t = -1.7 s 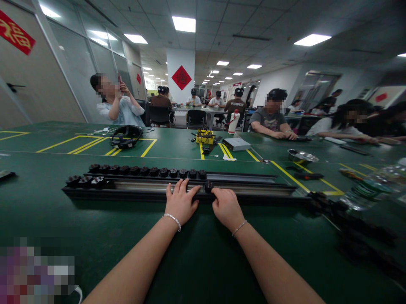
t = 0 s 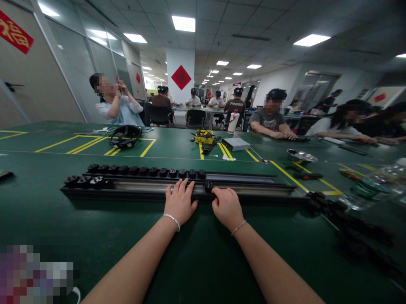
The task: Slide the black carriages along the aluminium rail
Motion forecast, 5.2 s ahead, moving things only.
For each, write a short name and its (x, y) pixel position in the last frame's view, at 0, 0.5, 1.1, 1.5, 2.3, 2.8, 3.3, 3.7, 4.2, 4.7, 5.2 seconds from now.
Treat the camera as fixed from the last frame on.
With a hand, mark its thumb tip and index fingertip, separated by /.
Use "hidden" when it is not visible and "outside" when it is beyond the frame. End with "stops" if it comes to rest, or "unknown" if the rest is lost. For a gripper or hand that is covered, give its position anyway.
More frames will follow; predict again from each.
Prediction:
black carriage: (209, 187) (209, 187) (210, 187) (211, 187) (213, 187) (213, 187) (213, 187) (214, 187) (214, 187) stops
right hand: (217, 199)/(211, 195) (218, 199)/(212, 195) (219, 199)/(214, 196) (220, 199)/(215, 196) (220, 198)/(215, 196) (221, 198)/(216, 195) (222, 197)/(216, 195) (222, 197)/(216, 196) (223, 197)/(217, 196) stops

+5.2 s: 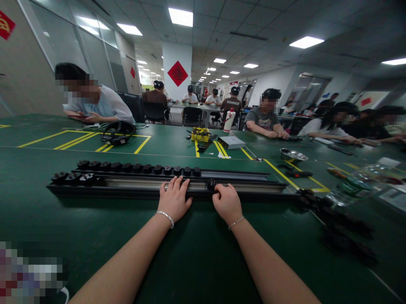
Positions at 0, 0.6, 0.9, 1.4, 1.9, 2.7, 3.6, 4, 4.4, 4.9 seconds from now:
right hand: (219, 194)/(214, 193) (219, 194)/(215, 192) (217, 192)/(214, 189) (209, 193)/(206, 187) (211, 188)/(210, 178) (212, 187)/(213, 179) (215, 187)/(214, 179) stops

